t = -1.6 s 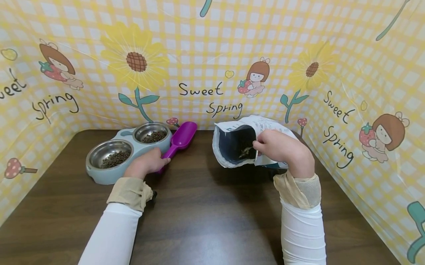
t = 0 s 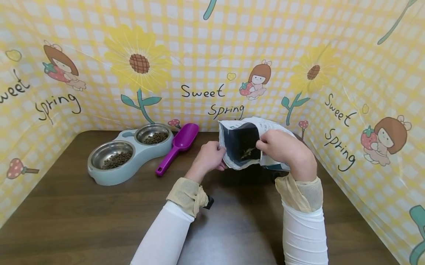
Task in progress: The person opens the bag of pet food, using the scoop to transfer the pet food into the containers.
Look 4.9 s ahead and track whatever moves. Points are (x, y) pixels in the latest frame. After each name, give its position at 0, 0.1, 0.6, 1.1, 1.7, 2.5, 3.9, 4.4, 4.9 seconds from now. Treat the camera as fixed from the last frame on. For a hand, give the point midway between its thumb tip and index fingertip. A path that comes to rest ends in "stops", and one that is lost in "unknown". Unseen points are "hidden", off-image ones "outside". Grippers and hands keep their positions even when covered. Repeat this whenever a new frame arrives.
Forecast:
teal and white cat food bag: (256, 144) (256, 143) (255, 142) (254, 141) (254, 140) (254, 137) (256, 134) stops
left hand: (219, 151) (219, 149) (216, 134) (216, 126) (224, 121) (231, 90) (229, 90) (233, 92) (247, 100)
right hand: (257, 147) (258, 145) (264, 129) (257, 115) (262, 120) (271, 114) (282, 109) stops

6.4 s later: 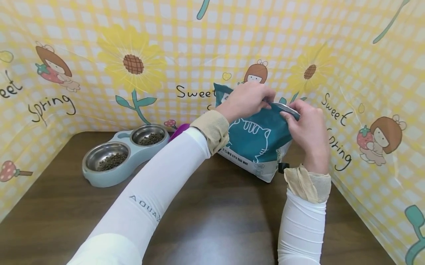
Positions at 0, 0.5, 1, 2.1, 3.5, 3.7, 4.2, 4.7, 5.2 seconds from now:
teal and white cat food bag: (251, 135) (251, 134) (250, 135) (246, 129) (238, 122) (236, 120) (236, 120) (235, 119) (239, 117)
left hand: (264, 107) (264, 108) (256, 108) (223, 94) (212, 83) (210, 80) (203, 80) (203, 114) (201, 112)
right hand: (276, 112) (274, 111) (271, 107) (275, 98) (258, 120) (260, 117) (261, 115) stops

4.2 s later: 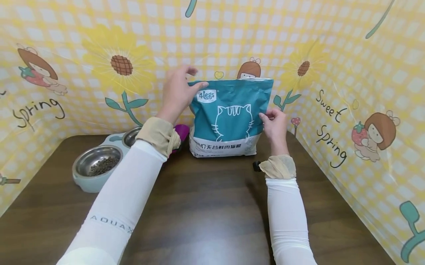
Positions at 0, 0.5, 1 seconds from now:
left hand: (194, 79) (196, 114) (193, 112)

